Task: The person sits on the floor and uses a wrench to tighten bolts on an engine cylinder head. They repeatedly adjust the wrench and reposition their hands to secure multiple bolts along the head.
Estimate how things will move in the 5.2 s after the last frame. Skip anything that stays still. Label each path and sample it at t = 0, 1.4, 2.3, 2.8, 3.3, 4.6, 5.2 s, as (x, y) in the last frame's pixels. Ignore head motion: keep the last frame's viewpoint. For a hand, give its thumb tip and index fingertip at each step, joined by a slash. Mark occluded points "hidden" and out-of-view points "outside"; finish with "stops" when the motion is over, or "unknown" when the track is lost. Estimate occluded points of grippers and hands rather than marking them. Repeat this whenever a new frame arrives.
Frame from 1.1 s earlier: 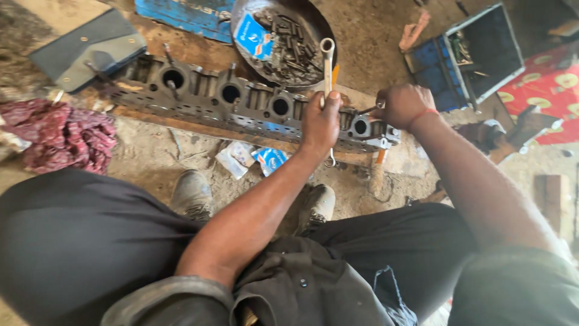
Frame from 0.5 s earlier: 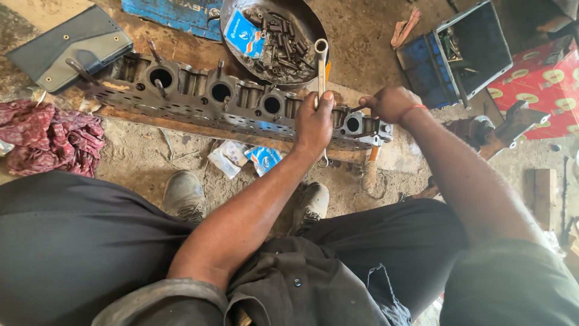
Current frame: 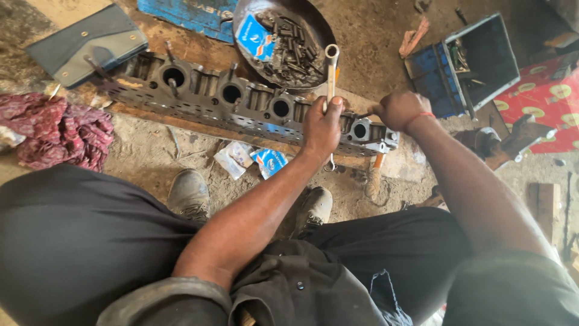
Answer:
long silver ring wrench: (331, 101) (307, 64) (284, 44) stops
small blue and white parts packet: (255, 38) (255, 38) (255, 38) (253, 42) (256, 39) (248, 53) (251, 60)
left hand: (339, 97)/(343, 108) (317, 55)/(320, 54) (256, 46)/(255, 41) (247, 63)/(257, 42) (247, 49)/(250, 44) (254, 62)/(248, 41) (249, 49)/(242, 41)
right hand: (369, 109)/(382, 113) (376, 51)/(373, 43) (419, 87)/(417, 79) (408, 105)/(408, 96) (426, 97)/(423, 84) (409, 113)/(407, 98) (416, 107)/(414, 96)

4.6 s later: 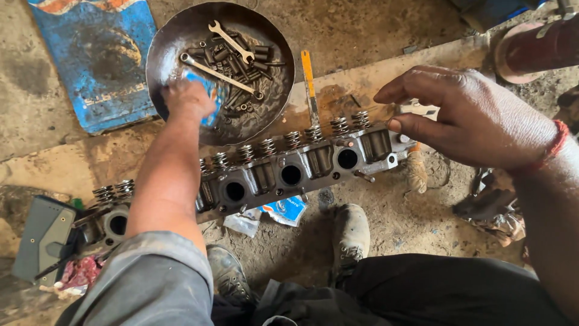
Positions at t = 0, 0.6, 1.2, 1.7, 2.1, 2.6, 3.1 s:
small blue and white parts packet: (201, 98) (207, 104) (191, 106) (184, 132) (184, 132) hidden hidden
dark blue frayed rag: outside outside outside outside outside outside (55, 123)
left hand: (211, 104)/(194, 83) (197, 97)/(187, 91) (169, 113)/(181, 91) outside/(262, 295) outside outside/(217, 301) outside
right hand: (392, 129)/(384, 98) (393, 130)/(388, 101) (386, 172)/(378, 128) outside outside outside (59, 251)/(33, 186)

